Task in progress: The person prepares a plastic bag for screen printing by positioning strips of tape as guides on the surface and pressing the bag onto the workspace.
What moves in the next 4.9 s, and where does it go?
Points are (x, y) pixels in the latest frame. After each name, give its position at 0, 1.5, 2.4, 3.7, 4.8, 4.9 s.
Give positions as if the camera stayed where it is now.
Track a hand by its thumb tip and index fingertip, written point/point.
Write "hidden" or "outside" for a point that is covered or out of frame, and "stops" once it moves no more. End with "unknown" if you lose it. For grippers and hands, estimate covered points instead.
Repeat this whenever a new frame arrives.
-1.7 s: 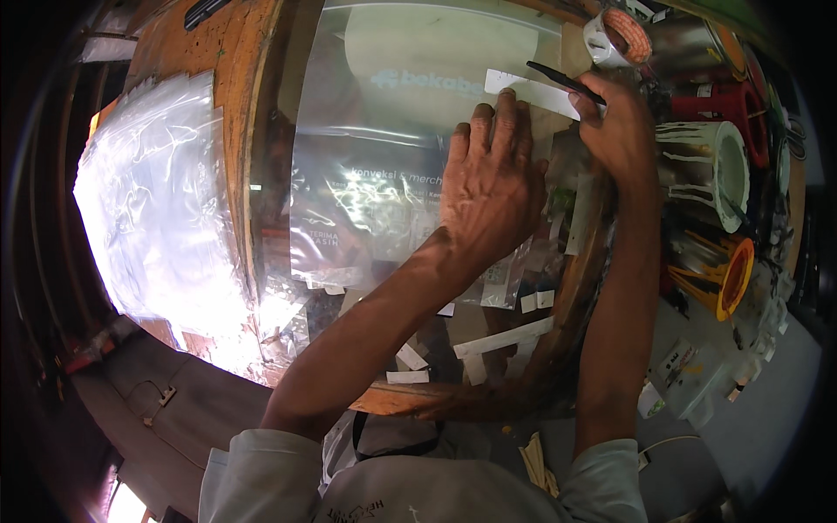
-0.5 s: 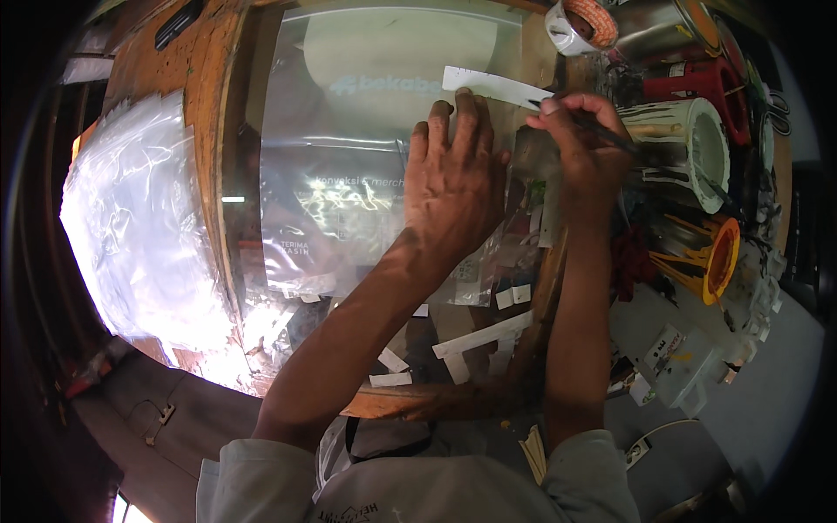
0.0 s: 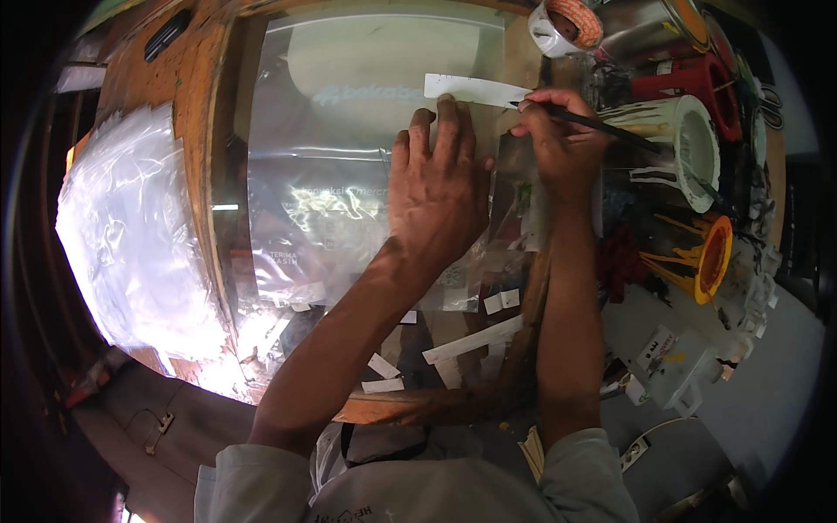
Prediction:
white paper measuring strip: (494, 93) (494, 94) (494, 92) (495, 92) (520, 59) (468, 51)
black pen: (588, 123) (602, 113) (581, 94) (580, 95) (554, 38) (520, 16)
right hand: (525, 102)/(529, 96) (525, 90)/(530, 85) (516, 92)/(518, 92) (521, 90)/(523, 93) (527, 66)/(533, 45) (471, 46)/(474, 35)

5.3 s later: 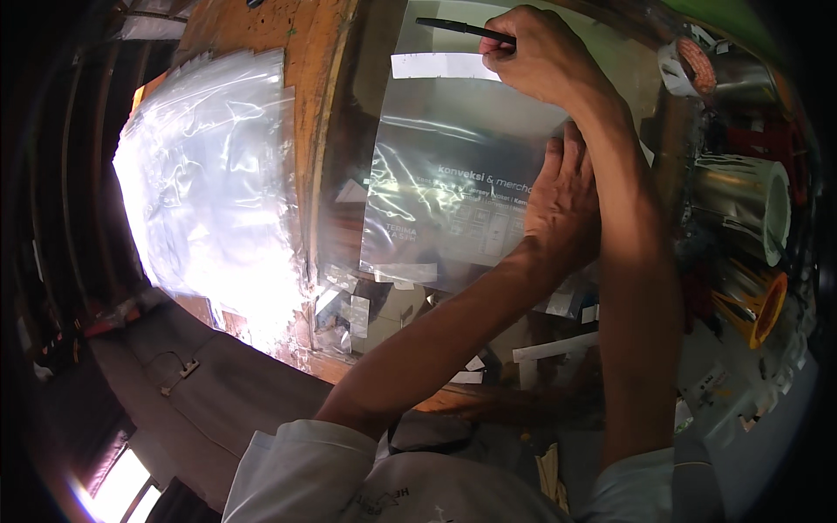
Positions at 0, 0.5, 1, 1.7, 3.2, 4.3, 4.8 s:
white paper measuring strip: (473, 65) (474, 66) (472, 67) (472, 66) (641, 84) (686, 287) (631, 319)
black pen: (467, 29) (472, 27) (474, 28) (474, 26) (720, 99) hidden (667, 377)
left hand: (598, 205)/(601, 144) (603, 215)/(603, 150) (604, 218)/(603, 152) (605, 217)/(603, 159) (618, 203)/(607, 142) (628, 137)/(595, 107) (358, 178)/(349, 104)
right hand: (495, 57)/(501, 57) (491, 59)/(496, 57) (492, 60)/(496, 56) (492, 59)/(498, 56) (670, 111)/(677, 107) (677, 309)/(694, 297) (662, 359)/(672, 360)

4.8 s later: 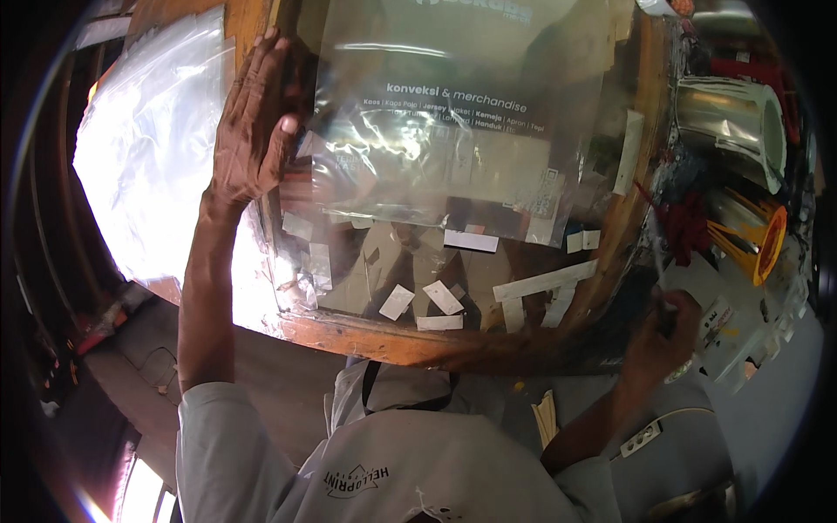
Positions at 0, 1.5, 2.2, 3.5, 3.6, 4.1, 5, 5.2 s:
black pen: (667, 314) (541, 303) stops
right hand: (660, 294)/(671, 295) (549, 263)/(558, 244) stops

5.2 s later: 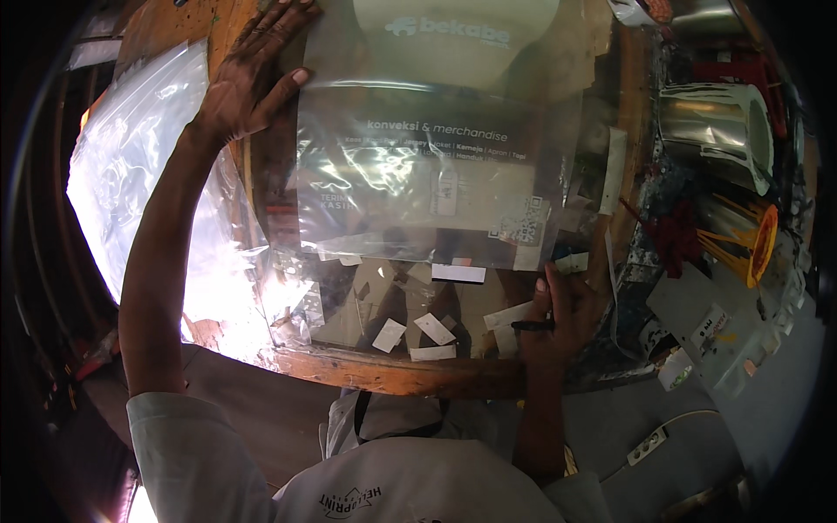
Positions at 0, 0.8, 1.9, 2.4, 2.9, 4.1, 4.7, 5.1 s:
white paper measuring strip: (612, 272) (612, 272) (587, 47) (579, 48) (578, 45) (570, 44) stops
black pen: (535, 326) hidden (604, 33) (591, 34) (589, 34) (576, 31) (573, 30) (578, 34)
left hand: (307, 69)/(316, 4) (301, 70)/outside (524, 142)/(536, 81) (572, 126)/(552, 60) (572, 123)/(543, 55) (571, 114)/(555, 52) (571, 116)/(545, 53) (581, 117)/(556, 52)
right hand: (540, 286)/(548, 268) (615, 290)/(638, 273) (605, 45)/(606, 40) (596, 45)/(598, 39) (597, 43)/(600, 42) (593, 47)/(595, 39) (594, 45)/(594, 39) (599, 52)/(597, 37)

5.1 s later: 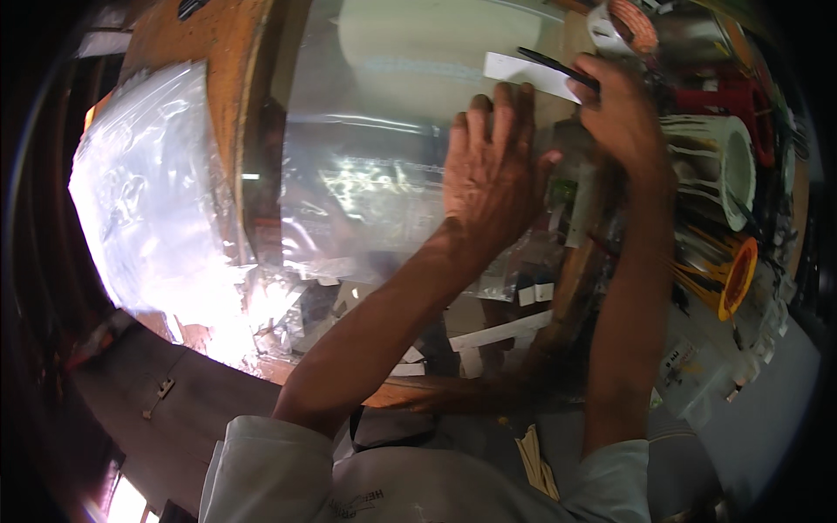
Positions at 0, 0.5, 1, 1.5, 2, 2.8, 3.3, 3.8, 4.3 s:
white paper measuring strip: (549, 80) (387, 46) (372, 48) (378, 49) (383, 50) (381, 50) (381, 49) (392, 37) (639, 209)
black pen: (558, 67) (389, 19) (363, 20) (371, 21) (376, 20) (374, 20) (374, 20) (391, 14) (680, 223)
left hand: (552, 152)/(531, 88) (543, 174)/(528, 110) (536, 192)/(530, 127) (533, 186)/(524, 132) (542, 188)/(533, 127) (538, 187)/(528, 126) (542, 184)/(532, 123) (543, 179)/(534, 116) (558, 151)/(531, 91)
right hand: (578, 85)/(577, 70) (418, 34)/(422, 34) (393, 32)/(399, 38) (399, 33)/(408, 38) (389, 40)/(397, 31) (389, 40)/(398, 33) (391, 42)/(399, 36) (402, 27)/(411, 24) (644, 226)/(670, 200)

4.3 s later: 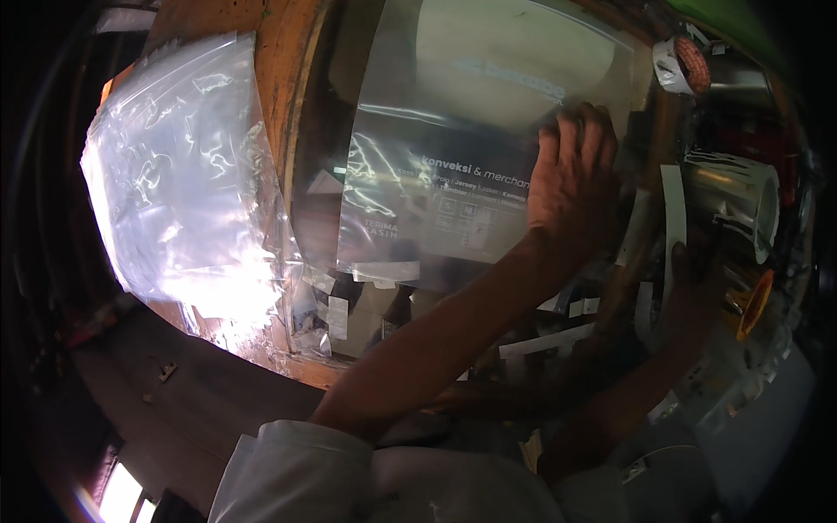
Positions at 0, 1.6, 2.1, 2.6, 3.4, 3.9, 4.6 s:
white paper measuring strip: (676, 233) (583, 329) stops
left hand: (615, 173)/(597, 113) (442, 335)/(435, 294) (452, 315)/(448, 273) (450, 307)/(437, 262) (446, 265)/(395, 211) stops

